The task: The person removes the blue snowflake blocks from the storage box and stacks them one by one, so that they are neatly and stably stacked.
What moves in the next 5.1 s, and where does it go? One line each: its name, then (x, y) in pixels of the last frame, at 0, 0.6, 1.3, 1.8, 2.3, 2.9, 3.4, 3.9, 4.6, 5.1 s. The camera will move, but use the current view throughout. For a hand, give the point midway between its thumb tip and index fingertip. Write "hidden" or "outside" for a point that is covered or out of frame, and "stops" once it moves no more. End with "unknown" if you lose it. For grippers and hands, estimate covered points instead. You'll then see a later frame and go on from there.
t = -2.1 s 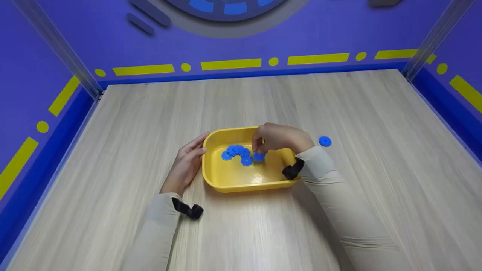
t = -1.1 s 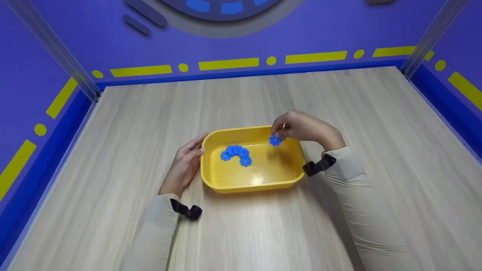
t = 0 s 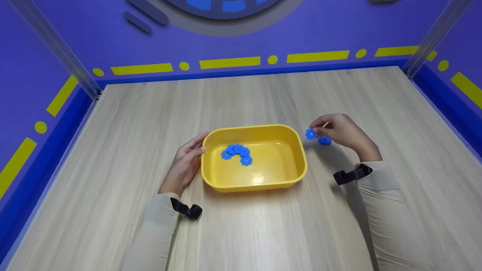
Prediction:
blue snowflake block: (311, 134) (321, 137) (324, 138) stops
right hand: (315, 133) (327, 136) (329, 137) (330, 137) (328, 133) (313, 126) (288, 127) (263, 136) (245, 153) (244, 159)

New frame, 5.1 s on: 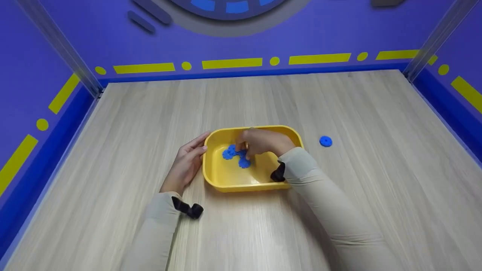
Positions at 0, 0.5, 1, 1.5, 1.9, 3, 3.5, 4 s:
blue snowflake block: (244, 155) (245, 156) (246, 157) (250, 157) (257, 150) (285, 131) (299, 127) (312, 132)
right hand: (246, 159) (249, 162) (251, 163) (256, 160) (261, 153) (289, 133) (305, 129) (317, 133)

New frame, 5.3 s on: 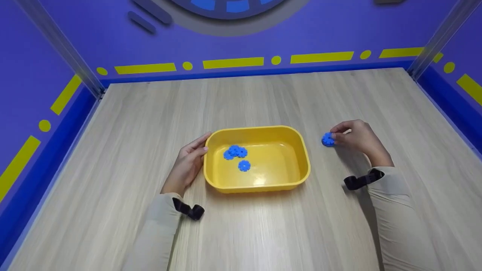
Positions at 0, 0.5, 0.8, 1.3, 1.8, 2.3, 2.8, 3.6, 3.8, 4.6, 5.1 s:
right hand: (334, 138) (334, 140) (334, 139) (333, 135) (322, 128) (303, 124) (275, 131) (245, 152) (242, 155) (248, 162) (251, 160)

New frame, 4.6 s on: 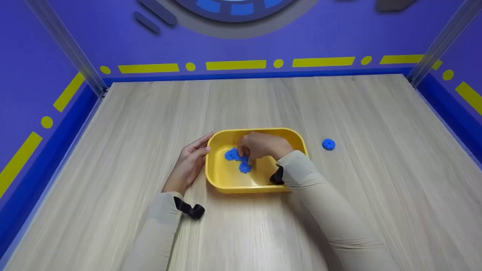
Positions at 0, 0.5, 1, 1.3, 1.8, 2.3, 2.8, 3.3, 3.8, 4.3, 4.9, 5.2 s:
blue snowflake block: (246, 160) (249, 161) (256, 156) (262, 150) (273, 141) (289, 133) (306, 134) (321, 138) (327, 141) stops
right hand: (249, 163) (252, 161) (258, 155) (263, 149) (277, 141) (293, 133) (311, 133) (325, 137) (332, 140) stops

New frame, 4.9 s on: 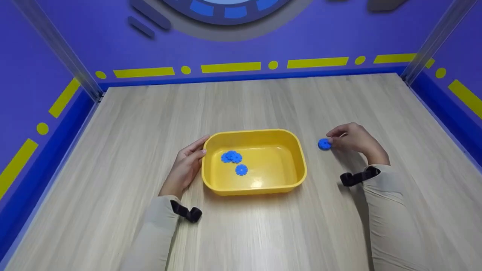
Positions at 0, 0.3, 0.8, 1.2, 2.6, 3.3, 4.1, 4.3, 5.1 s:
blue snowflake block: (231, 155) (231, 155) (231, 155) (231, 155) (231, 155) (233, 157) (238, 162) (241, 162) (250, 152)
right hand: (330, 141) (330, 140) (324, 136) (315, 134) (250, 149) (237, 162) (242, 164) (243, 163) (253, 153)

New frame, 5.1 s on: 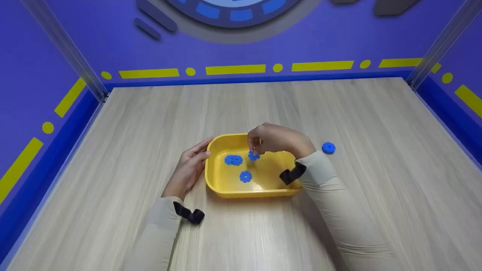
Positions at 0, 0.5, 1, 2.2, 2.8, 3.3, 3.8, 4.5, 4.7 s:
blue snowflake block: (254, 155) (270, 144) (292, 137) (327, 144) stops
right hand: (256, 156) (273, 144) (297, 139) (331, 143) (334, 144) (334, 145) (333, 145) (324, 140) (319, 136)

